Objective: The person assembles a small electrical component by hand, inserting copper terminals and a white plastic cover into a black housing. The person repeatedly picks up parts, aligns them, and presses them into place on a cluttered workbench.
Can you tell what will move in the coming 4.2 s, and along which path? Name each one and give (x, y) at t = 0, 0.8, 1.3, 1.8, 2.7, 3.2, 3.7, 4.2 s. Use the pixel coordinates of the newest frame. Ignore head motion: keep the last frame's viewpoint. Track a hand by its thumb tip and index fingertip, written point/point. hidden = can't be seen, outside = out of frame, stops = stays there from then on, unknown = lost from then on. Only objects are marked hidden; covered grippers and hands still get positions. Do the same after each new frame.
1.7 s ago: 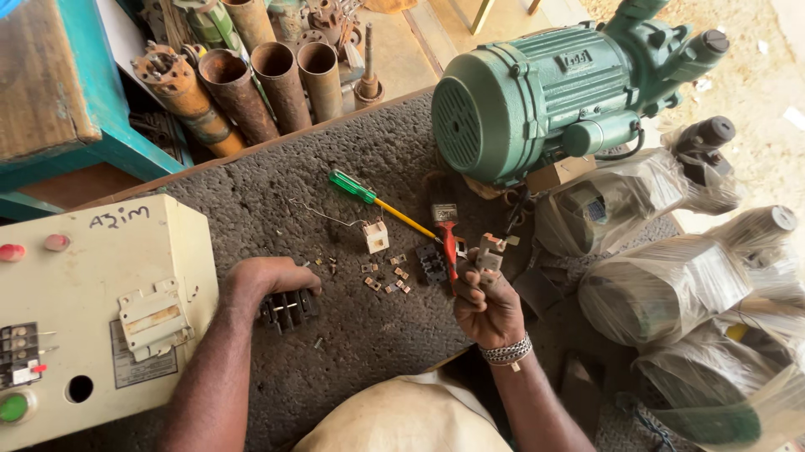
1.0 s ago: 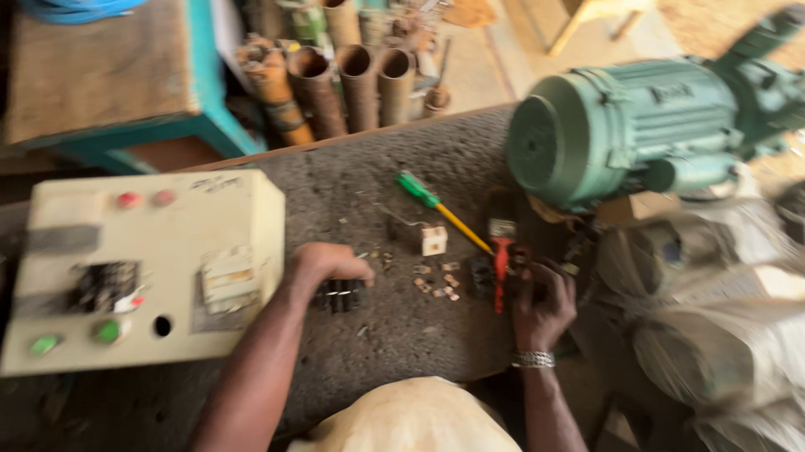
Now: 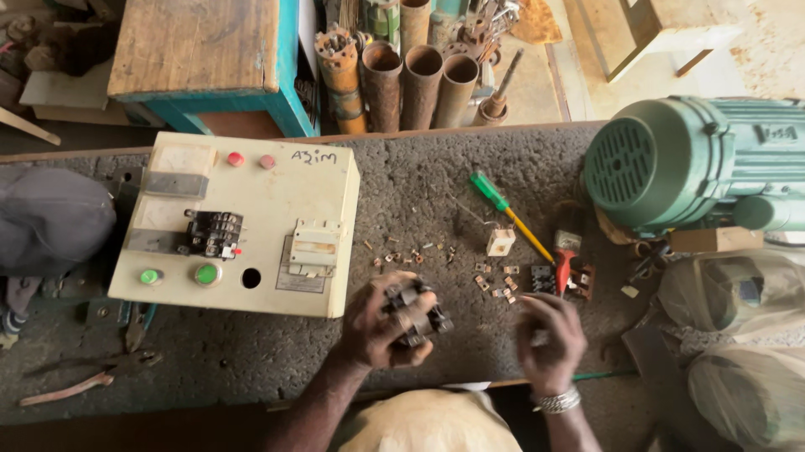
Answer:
black contactor housing: (414, 313) (410, 325) (406, 323) (409, 322) (432, 376) (422, 370) (429, 365) (423, 356)
white plastic coil with wire leads: (499, 241) (499, 241) (499, 241) (499, 241) (503, 256) (517, 243) (506, 269) (486, 285)
left hand: (434, 342)/(428, 295) (419, 367)/(382, 283) (417, 358)/(390, 284) (419, 357)/(394, 287) (444, 411)/(432, 340) (437, 408)/(425, 335) (442, 400)/(429, 330) (436, 392)/(422, 320)
right hand: (525, 312)/(526, 296) (432, 361)/(448, 287) (423, 357)/(436, 289) (420, 358)/(439, 284) (487, 259)/(528, 245) (500, 245)/(538, 237) (533, 269)/(499, 238) (514, 294)/(489, 248)

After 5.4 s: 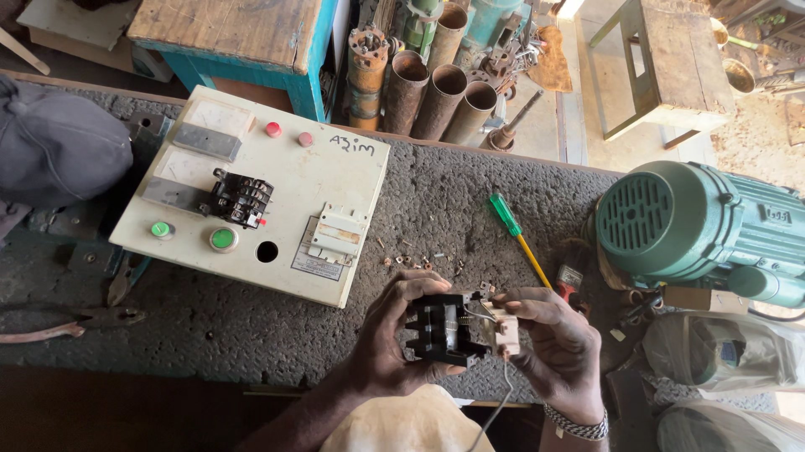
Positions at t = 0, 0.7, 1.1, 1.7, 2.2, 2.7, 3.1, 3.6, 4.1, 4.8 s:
black contactor housing: (444, 330) (451, 336) (452, 336) (456, 338) (455, 338) (455, 336) (455, 335) (424, 299) (415, 290) (405, 295)
white plastic coil with wire leads: (502, 331) (501, 333) (499, 334) (494, 335) (490, 337) (487, 333) (482, 333) (443, 294) (427, 288) (419, 304)
left hand: (461, 374)/(442, 290) (471, 374)/(453, 298) (473, 375)/(455, 296) (474, 376)/(460, 299) (476, 377)/(464, 297) (473, 373)/(464, 295) (472, 374)/(460, 297) (419, 326)/(420, 266) (404, 313)/(403, 258) (427, 311)/(411, 267)
right hand: (506, 346)/(511, 309) (504, 349)/(511, 314) (501, 352)/(506, 311) (497, 357)/(504, 311) (494, 359)/(501, 312) (495, 355)/(506, 310) (487, 349)/(496, 333) (441, 350)/(447, 300) (425, 342)/(428, 303) (415, 355)/(420, 329)

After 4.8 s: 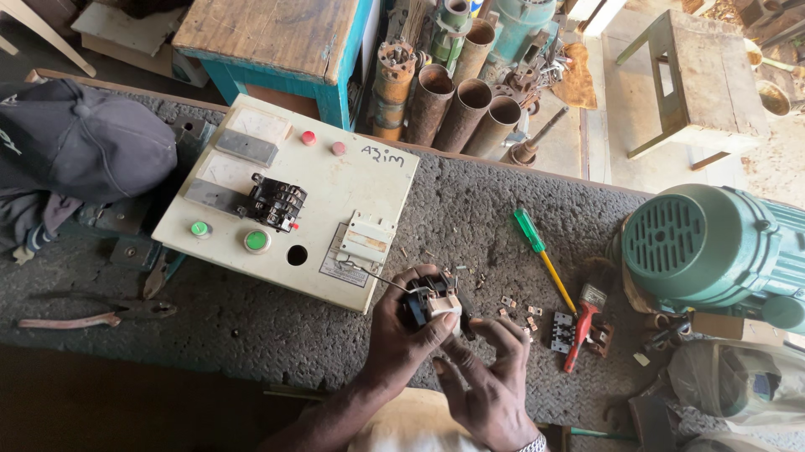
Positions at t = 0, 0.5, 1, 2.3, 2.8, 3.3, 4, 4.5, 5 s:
black contactor housing: (429, 301) (458, 339) (472, 345) (440, 300) (441, 290) (465, 292) (455, 269) (449, 248) (464, 301)
white plastic coil with wire leads: (444, 310) (471, 362) (478, 367) (452, 312) (447, 295) (470, 287) (463, 273) (456, 258) (469, 311)
brown and metal contact piece: (601, 339) (601, 339) (601, 339) (601, 339) (601, 339) (601, 339) (601, 339) (599, 328) (597, 318)
left hand: (451, 318)/(436, 273) (473, 372)/(455, 300) (480, 368)/(475, 331) (452, 305)/(441, 273) (446, 286)/(436, 264) (470, 283)/(459, 271) (467, 264)/(456, 247) (458, 254)/(445, 221) (476, 305)/(465, 277)
right hand: (438, 361)/(444, 335) (495, 341)/(489, 319) (508, 350)/(524, 332) (458, 337)/(473, 310) (539, 308)/(543, 286) (477, 317)/(484, 290) (539, 309)/(544, 293) (584, 312)/(591, 298) (591, 328)/(612, 302)

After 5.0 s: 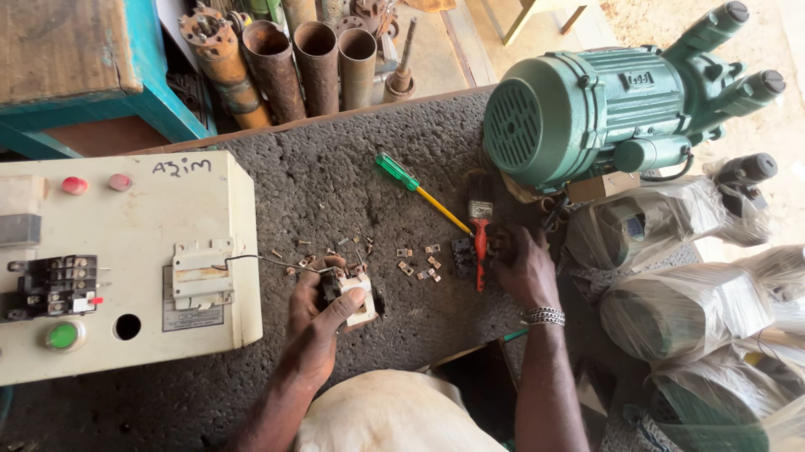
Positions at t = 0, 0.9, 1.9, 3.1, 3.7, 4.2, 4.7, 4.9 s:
black contactor housing: (348, 294) (357, 293) (364, 292) (360, 282) (364, 283) (371, 289) stops
white plastic coil with wire leads: (357, 301) (367, 295) (373, 296) (373, 278) (373, 272) (375, 283) stops
brown and metal contact piece: (501, 245) (434, 250) (427, 229) (427, 229) (427, 229) (427, 229) (420, 229) (431, 243)
left hand: (359, 294)/(345, 266) (364, 287)/(350, 267) (372, 284)/(358, 265) (366, 274)/(347, 265) stops
right hand: (500, 255)/(510, 224) (436, 257)/(435, 231) (505, 250)/(504, 240) (380, 310)/(392, 285) (378, 303)/(391, 282) (433, 258)/(440, 243) (425, 232)/(433, 230) (428, 247)/(425, 239)

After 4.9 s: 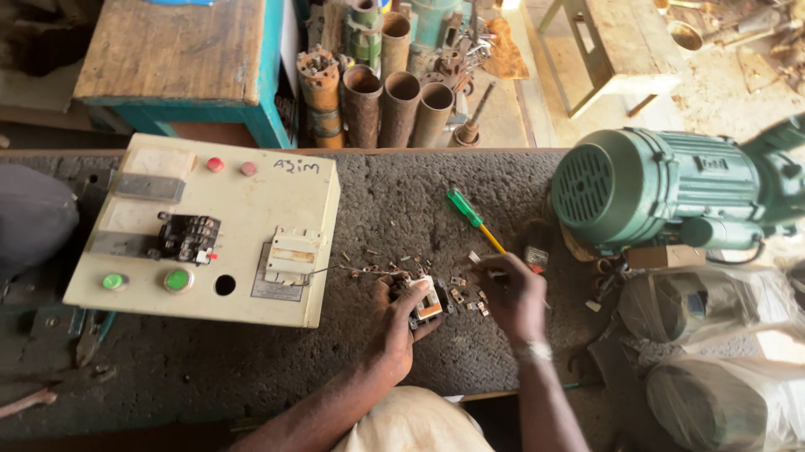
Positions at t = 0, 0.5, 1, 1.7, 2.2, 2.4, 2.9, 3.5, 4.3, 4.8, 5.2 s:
black contactor housing: (421, 300) (415, 302) (415, 304) (416, 310) (421, 312) (423, 312) (427, 304) (436, 305) (457, 312) (463, 318) (460, 318)
white plastic coil with wire leads: (426, 296) (423, 287) (423, 288) (422, 296) (419, 298) (424, 302) (435, 302) (444, 312) (456, 342) (461, 355) (459, 352)
brown and metal contact piece: (481, 265) (422, 312) (421, 312) (421, 317) (432, 312) (435, 318) (448, 321) (445, 329) hidden hidden hidden
left hand: (418, 287)/(407, 279) (422, 286)/(406, 276) (420, 288)/(403, 277) (424, 311)/(417, 286) (417, 294)/(403, 288) (425, 300)/(409, 291) (439, 321)/(417, 265) (441, 344)/(437, 268) (446, 348)/(446, 289) (447, 350)/(457, 313) (434, 357)/(452, 307)
right hand: (477, 269)/(475, 260) (437, 321)/(430, 307) (436, 322)/(424, 305) (441, 325)/(422, 312) (439, 335)/(422, 316) (435, 330)/(427, 316) (447, 339)/(448, 278) (452, 342)/(456, 276) (463, 347)/(514, 296) (454, 346)/(523, 328) (459, 351)/(542, 316)

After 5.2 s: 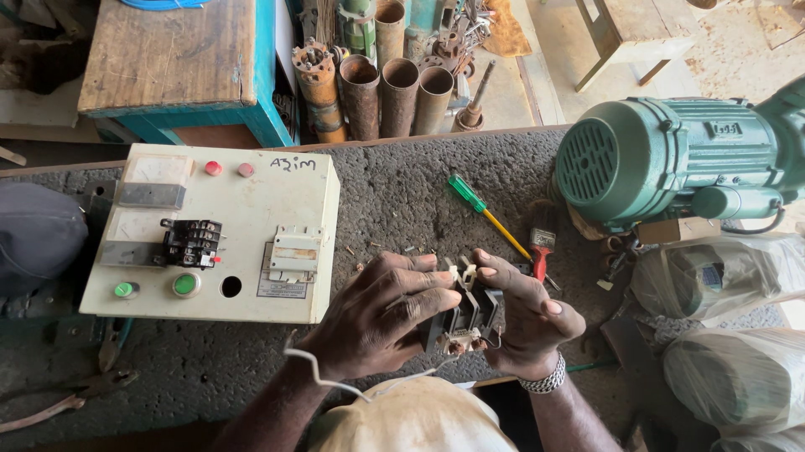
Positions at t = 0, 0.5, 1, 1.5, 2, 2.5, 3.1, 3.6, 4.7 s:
black contactor housing: (463, 309) (462, 313) (451, 328) (452, 328) (443, 323) (385, 269) (428, 294) (461, 286) (459, 271)
white plastic coil with wire leads: (462, 343) (466, 349) (451, 377) (453, 376) (416, 341) (373, 295) (400, 295) (423, 294) (450, 275)
brown and metal contact piece: hidden hidden hidden hidden hidden hidden hidden (453, 322) (473, 286)
left hand: (439, 348)/(452, 298) (437, 355)/(460, 311) (434, 369)/(441, 335) (434, 370)/(444, 333) (431, 363)/(425, 271) (350, 302)/(422, 238) (400, 333)/(433, 250) (445, 336)/(449, 244) (467, 307)/(435, 238)
right hand: (463, 342)/(545, 305) (463, 350)/(538, 301) (465, 361)/(485, 306) (460, 363)/(501, 325) (450, 378)/(572, 321) (442, 371)/(546, 288) (423, 351)/(495, 268) (451, 338)/(509, 245) (488, 294)/(497, 254)

